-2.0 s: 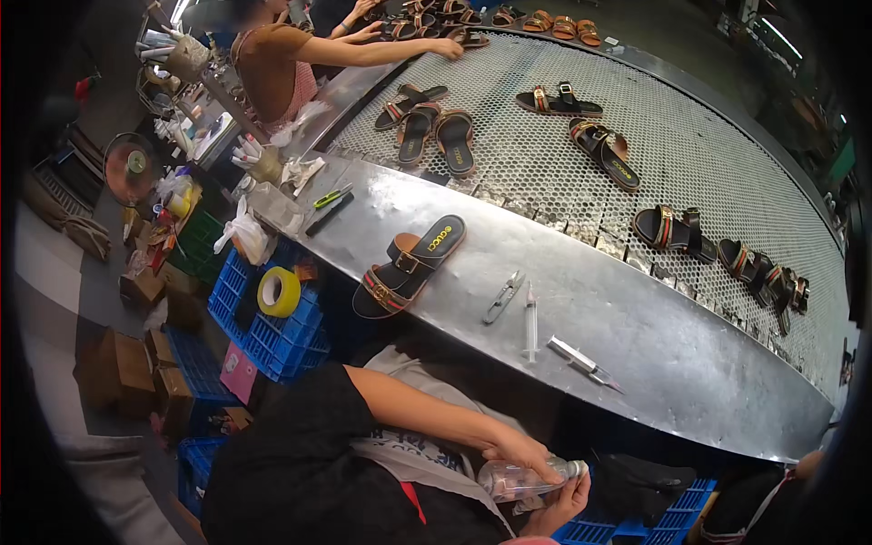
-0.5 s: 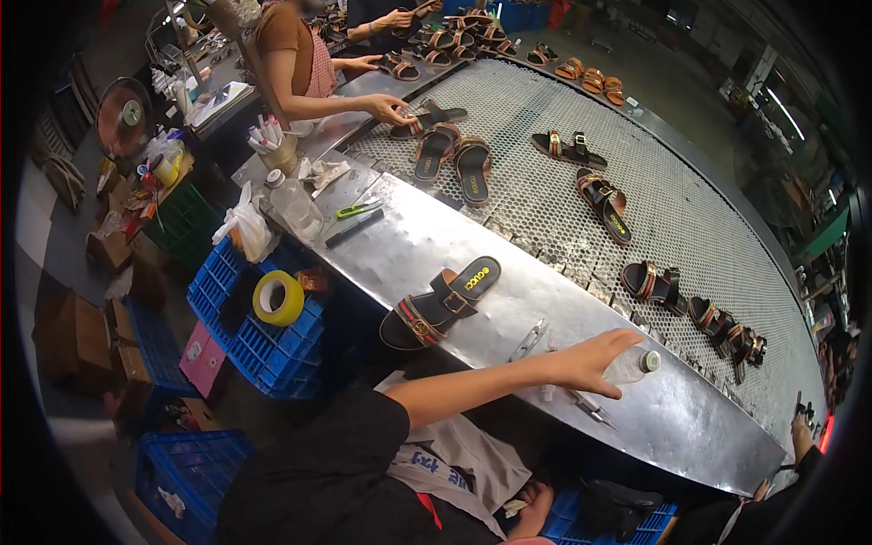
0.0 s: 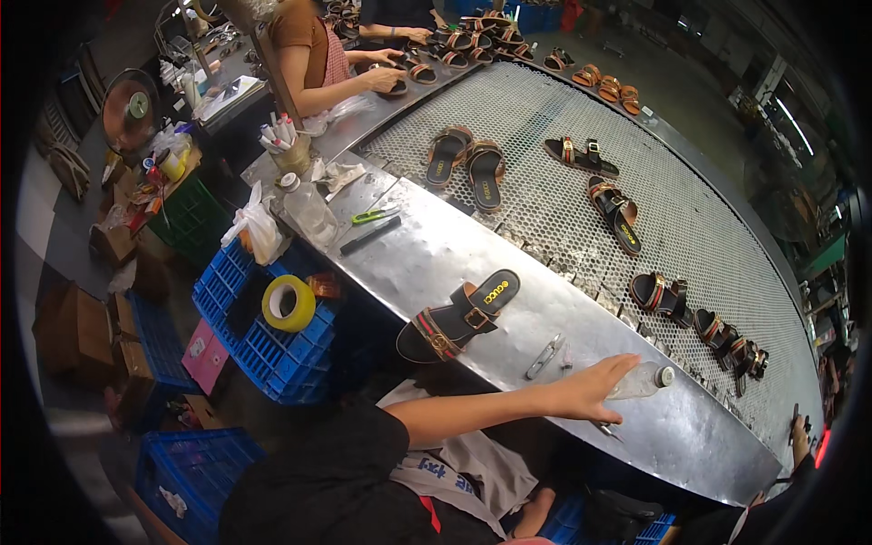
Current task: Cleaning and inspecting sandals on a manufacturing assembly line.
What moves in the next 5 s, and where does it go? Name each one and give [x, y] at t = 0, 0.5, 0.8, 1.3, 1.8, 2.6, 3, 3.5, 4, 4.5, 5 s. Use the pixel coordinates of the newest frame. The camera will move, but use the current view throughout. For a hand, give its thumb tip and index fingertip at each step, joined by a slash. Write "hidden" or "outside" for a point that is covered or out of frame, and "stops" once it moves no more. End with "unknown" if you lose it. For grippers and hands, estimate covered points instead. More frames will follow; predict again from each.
black sandal with striped strap: [459, 316] [459, 316] [459, 316] [459, 316] [459, 316] [483, 306] [457, 351] [455, 355] stops
stained white cloth: [529, 508] [552, 501] [548, 527] outside [552, 507] [501, 377] [494, 346] [489, 339] [492, 326] stops
left hand: [617, 419]/[639, 354] [515, 422]/[549, 388] [511, 437]/[539, 431] [500, 475]/[524, 485] [478, 449]/[504, 447] [481, 332]/[489, 300] [447, 376]/[466, 344] [469, 323]/[481, 301] [464, 320]/[485, 304] stops
right hand: [554, 471]/[555, 465] [566, 492]/[570, 484] [562, 537]/[565, 528] outside/[550, 544] [569, 502]/[579, 488] [504, 382]/[509, 362] [482, 383]/[497, 345] [482, 375]/[492, 338] [498, 363]/[492, 322] stops

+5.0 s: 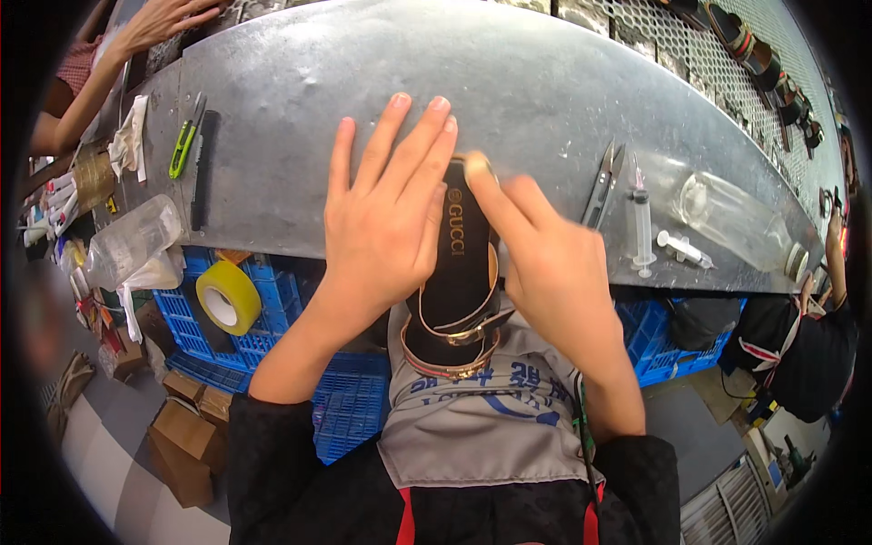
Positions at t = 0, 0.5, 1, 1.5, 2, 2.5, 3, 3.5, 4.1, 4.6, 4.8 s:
black sandal with striped strap: [455, 267] [456, 267] [457, 267] [453, 264] [460, 268] [456, 277] [453, 284] [488, 406] [497, 415] [495, 427] [493, 433]
stained white cloth: [477, 166] [483, 167] [484, 175] [511, 245] [497, 227] [514, 238] [504, 206] [549, 346] [551, 381] [563, 397] [566, 396]
right hand: [525, 245]/[483, 173] [525, 239]/[478, 163] [526, 247]/[483, 170] [534, 224]/[503, 157] [510, 194]/[457, 143] [533, 213]/[484, 168] [517, 209]/[504, 164] [557, 363]/[541, 358] [568, 406]/[548, 400] [573, 413]/[550, 423] [568, 414]/[546, 430]

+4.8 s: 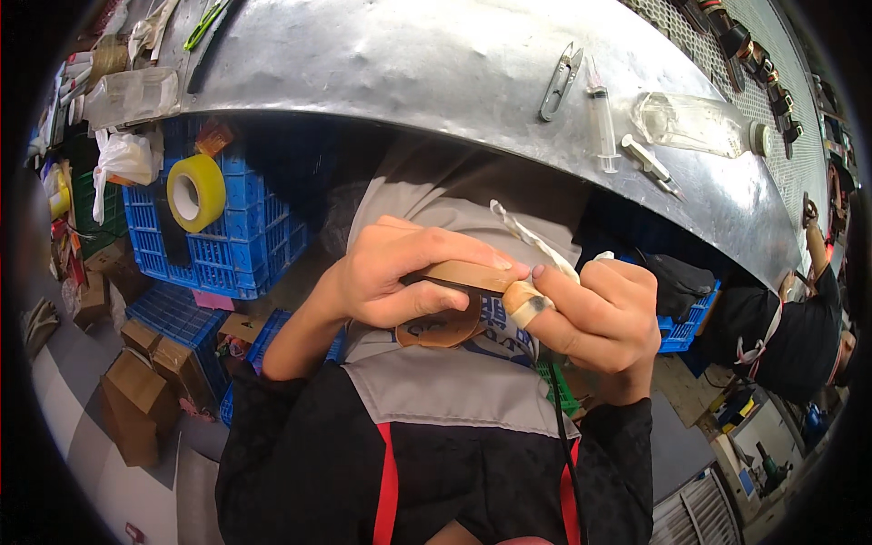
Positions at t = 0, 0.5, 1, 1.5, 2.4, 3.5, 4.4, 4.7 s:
black sandal with striped strap: [447, 300] [444, 290] [409, 211] [430, 254] [470, 281] [483, 288] [394, 286] [427, 239]
stained white cloth: [534, 270] [531, 244] [462, 146] [464, 161] [501, 172] [504, 168] [507, 175] [625, 230]
left hand: [463, 304]/[496, 266] [461, 281]/[486, 244] [389, 121]/[404, 77] [411, 145]/[425, 104] [460, 192]/[472, 145] [457, 185]/[469, 143] [341, 177]/[344, 131] [312, 145]/[320, 105]
right hand: [537, 307]/[512, 302] [544, 285]/[521, 274] [490, 189]/[463, 144] [481, 208]/[457, 158] [515, 219]/[489, 173] [509, 218]/[490, 176] [520, 177]/[524, 164] [683, 223]/[681, 223]

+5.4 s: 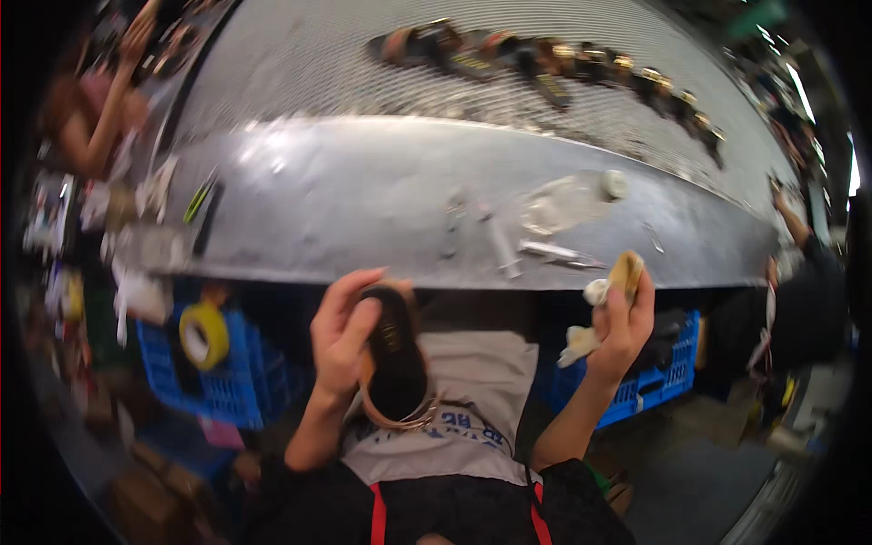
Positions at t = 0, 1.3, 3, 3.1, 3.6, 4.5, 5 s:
black sandal with striped strap: [395, 357] [399, 362] outside stops
stained white cloth: [599, 302] [458, 325] [495, 329] [477, 336] [451, 341] [521, 389] [473, 381]
left hand: [371, 304]/[377, 271] [378, 327]/[392, 292] unknown
right hand: [614, 285]/[628, 257] [474, 334]/[455, 308] [506, 344]/[484, 324] [490, 349]/[467, 328] [458, 359]/[439, 332] [520, 390]/[508, 380] [484, 396]/[475, 379]

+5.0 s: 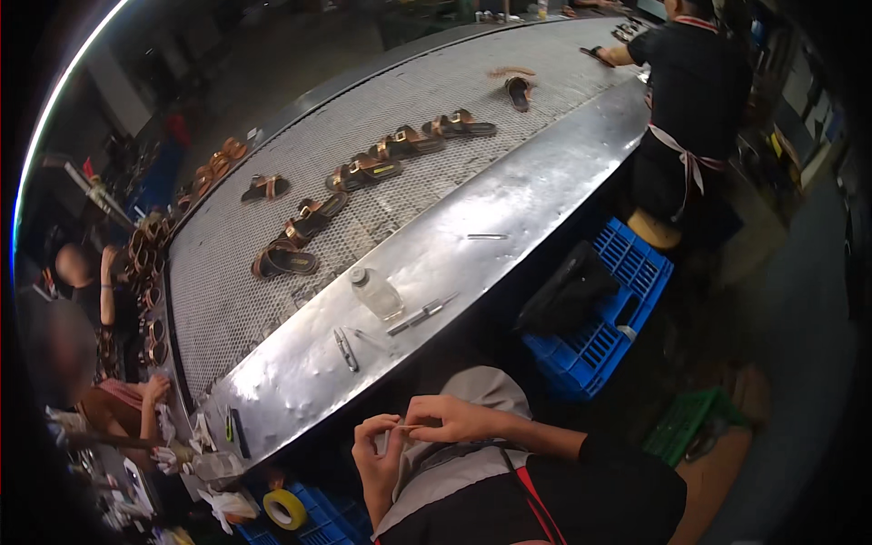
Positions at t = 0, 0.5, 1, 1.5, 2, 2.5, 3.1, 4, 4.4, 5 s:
clear bottle with cap: [376, 294] [376, 294] [376, 294] [376, 294] [376, 294] [376, 294] [393, 293] [396, 271] [375, 291] [388, 280]
stained white cloth: [405, 431] [408, 427] [392, 404] [404, 404] [412, 386] [439, 281] [403, 265] [424, 239] [386, 260] [472, 287]
left hand: [403, 431]/[388, 422] [399, 424]/[369, 392] [391, 418]/[381, 391] [387, 396]/[376, 378] [408, 390]/[395, 374] [346, 367]/[337, 352] [320, 376]/[317, 368] [307, 389]/[307, 382] [305, 391]/[305, 384] [315, 355]/[315, 346]
right hand: [413, 436]/[408, 429] [408, 419]/[405, 425] [401, 418]/[398, 418] [395, 400]/[399, 405] [416, 365]/[408, 369] [367, 295]/[368, 276] [388, 270]/[395, 252] [404, 252]/[416, 236] [380, 279]/[380, 259] [462, 259]/[469, 251]

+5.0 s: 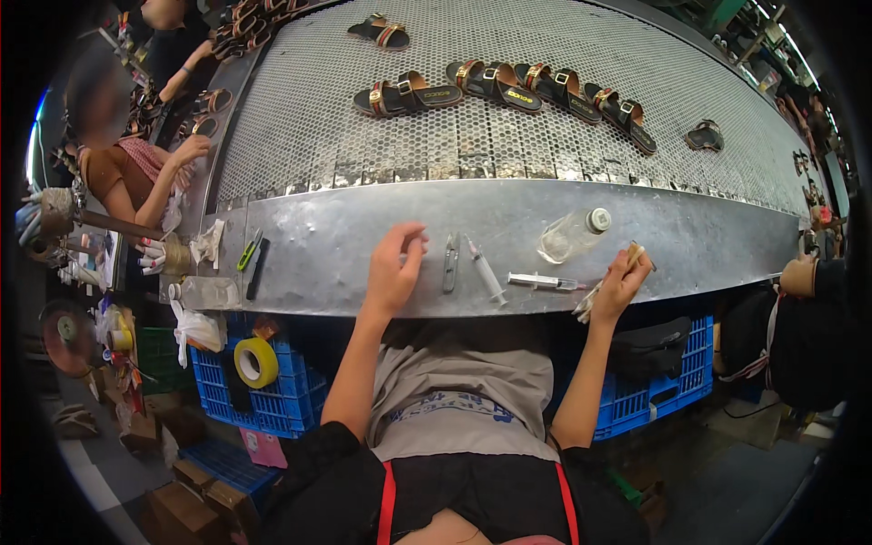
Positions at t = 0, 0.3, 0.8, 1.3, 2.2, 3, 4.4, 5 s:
stained white cloth: [606, 282] [610, 277] [617, 270] [624, 273] [572, 336] [573, 324] [516, 386] [546, 351]
black sandal with striped strap: [493, 84] [493, 84] [500, 81] [477, 354] [486, 381] [487, 380] [457, 356] [466, 351]
left hand: [415, 240]/[421, 229] [482, 122]/[479, 109] [480, 62]/[475, 52] [427, 309]/[434, 293] [433, 437]/[428, 368] [480, 402]/[502, 362] [477, 384]/[465, 334] [476, 376]/[464, 330]
right hand: [621, 253]/[626, 249] [617, 258]/[629, 256] [616, 256]/[625, 254] [627, 256]/[635, 254] [547, 354]/[566, 323] [555, 339]/[573, 312] [515, 399]/[521, 403] [547, 343]/[573, 330]

